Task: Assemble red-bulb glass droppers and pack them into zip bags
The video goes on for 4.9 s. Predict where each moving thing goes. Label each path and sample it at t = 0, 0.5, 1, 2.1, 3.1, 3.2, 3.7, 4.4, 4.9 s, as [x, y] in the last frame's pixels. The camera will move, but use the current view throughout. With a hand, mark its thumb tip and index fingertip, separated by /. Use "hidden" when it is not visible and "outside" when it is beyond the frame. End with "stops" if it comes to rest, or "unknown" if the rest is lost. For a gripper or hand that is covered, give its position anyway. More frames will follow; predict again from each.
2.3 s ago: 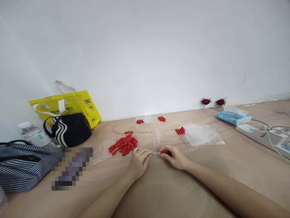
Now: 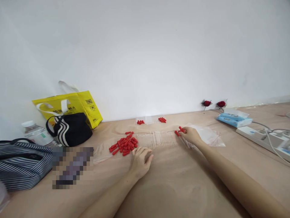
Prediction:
clear glass dropper tube: hidden hidden hidden [165, 148] [159, 159] [160, 160] [161, 162] [162, 163] [162, 161]
left hand: [151, 155]/[152, 154] [143, 149]/[142, 149] [135, 136]/[136, 138] [154, 160]/[156, 159] [154, 160]/[155, 161] [154, 161]/[156, 162] [155, 163]/[157, 164] [158, 164]/[158, 167] [155, 163]/[157, 161]
right hand: [180, 132]/[182, 133] [178, 135]/[178, 136] [172, 137]/[175, 138] [168, 153]/[163, 151] [164, 162]/[160, 162] [165, 162]/[161, 162] [167, 162]/[161, 162] [167, 163]/[161, 164] [166, 161]/[162, 162]

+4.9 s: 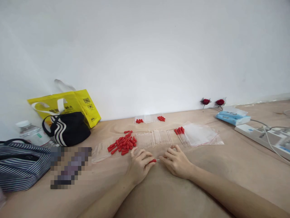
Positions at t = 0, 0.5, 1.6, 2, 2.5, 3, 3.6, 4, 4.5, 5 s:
red rubber bulb: [153, 161] [174, 131] stops
clear glass dropper tube: [160, 160] [177, 138] stops
clear glass dropper tube: hidden hidden hidden [162, 156] [161, 159] [161, 159] [159, 160] [161, 163] [161, 165] [163, 157]
left hand: [154, 162]/[156, 161] [151, 163]/[153, 155] [137, 140]/[134, 140] [134, 137]/[132, 138] [150, 164]/[152, 160] [153, 162]/[156, 158] [152, 158]/[155, 159] [154, 163]/[157, 167] [155, 166]/[157, 170] [153, 166]/[155, 155]
right hand: [164, 160]/[161, 161] [176, 136]/[176, 136] [170, 136]/[172, 138] [167, 156]/[169, 158] [166, 159]/[162, 156] [166, 158]/[163, 161] [165, 164]/[163, 166] [170, 162]/[165, 167] [165, 165]/[163, 168] [166, 156]/[168, 158]

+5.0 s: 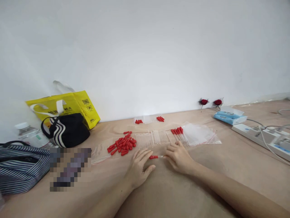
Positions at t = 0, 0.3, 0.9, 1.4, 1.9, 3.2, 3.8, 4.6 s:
red rubber bulb: [154, 157] [174, 129] hidden hidden hidden hidden hidden hidden
clear glass dropper tube: [163, 157] [179, 135] hidden hidden hidden hidden hidden hidden
left hand: [153, 166]/[155, 155] [150, 165]/[151, 156] [150, 164]/[151, 157] [135, 141]/[133, 142] [135, 140]/[135, 139] [152, 162]/[157, 159] [156, 165]/[157, 168] [156, 165]/[157, 168]
right hand: [166, 156]/[167, 158] [179, 133]/[178, 133] [172, 136]/[173, 136] [169, 138]/[171, 138] [168, 136]/[169, 139] [164, 161]/[164, 164] [165, 167]/[163, 169] [160, 165]/[158, 167]

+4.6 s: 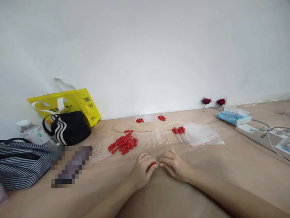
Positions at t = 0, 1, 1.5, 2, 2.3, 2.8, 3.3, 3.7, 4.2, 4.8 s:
red rubber bulb: [153, 164] [175, 130] hidden hidden hidden hidden hidden hidden hidden hidden
clear glass dropper tube: [161, 164] [179, 137] hidden hidden hidden hidden hidden hidden hidden hidden
red rubber bulb: hidden hidden hidden hidden [150, 160] [150, 160] [150, 157] [148, 160] [152, 165] [162, 141]
clear glass dropper tube: hidden hidden hidden hidden hidden [162, 155] [159, 157] [157, 161] [160, 165] [170, 145]
left hand: [157, 165]/[158, 168] [148, 161]/[150, 155] [136, 147]/[136, 144] [135, 146]/[138, 146] [146, 164]/[152, 164] [150, 160]/[154, 158] [151, 158]/[155, 158] [151, 159]/[153, 161] [155, 165]/[156, 169] [143, 158]/[143, 153]
right hand: [161, 165]/[159, 166] [179, 134]/[179, 135] [165, 135]/[169, 138] [166, 135]/[168, 137] [167, 134]/[168, 136] [167, 157]/[162, 157] [165, 159]/[160, 160] [166, 163]/[158, 162] [165, 164]/[161, 166] [172, 145]/[170, 146]

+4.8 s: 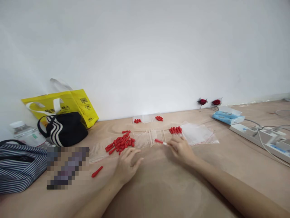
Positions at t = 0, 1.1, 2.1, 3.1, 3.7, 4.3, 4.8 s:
red rubber bulb: [159, 141] [169, 130] [169, 130] [169, 130] [169, 130] hidden hidden
clear glass dropper tube: [167, 145] [172, 137] [174, 138] [174, 138] [174, 138] hidden hidden
red rubber bulb: [97, 171] [107, 163] [148, 153] [149, 158] [150, 159] [169, 130] hidden
clear glass dropper tube: hidden hidden [158, 151] [157, 158] [157, 160] [175, 138] hidden
left hand: [140, 158]/[140, 153] [108, 166]/[110, 166] [150, 155]/[153, 156] [152, 159]/[153, 162] [153, 159]/[154, 164] [141, 151]/[142, 147] [132, 144]/[130, 144]
right hand: [169, 145]/[167, 146] [169, 135]/[169, 136] [165, 153]/[159, 150] [163, 158]/[158, 161] [159, 159]/[157, 161] [175, 134]/[176, 134] [168, 135]/[170, 137]

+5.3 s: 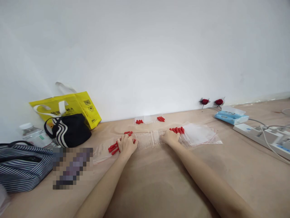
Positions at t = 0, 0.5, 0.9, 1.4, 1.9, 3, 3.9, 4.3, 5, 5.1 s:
red rubber bulb: hidden [149, 156] [149, 161] [150, 158] [149, 160] [159, 142] [170, 130] hidden hidden hidden
clear glass dropper tube: hidden hidden [162, 154] [160, 158] [158, 162] [168, 145] [173, 137] hidden hidden hidden
left hand: [136, 140]/[134, 143] [146, 158]/[145, 158] [152, 163]/[154, 157] [152, 159]/[155, 160] [152, 160]/[153, 163] [148, 159]/[148, 153] [146, 159]/[147, 158] [132, 147]/[129, 148] [136, 148]/[135, 148] [140, 155]/[140, 154]
right hand: [163, 136]/[166, 137] [165, 135]/[166, 137] [167, 156]/[163, 155] [165, 160]/[161, 160] [166, 163]/[159, 162] [171, 147]/[167, 146] [172, 135]/[172, 138] [170, 135]/[171, 137] [169, 157]/[171, 160] [170, 157]/[170, 159]

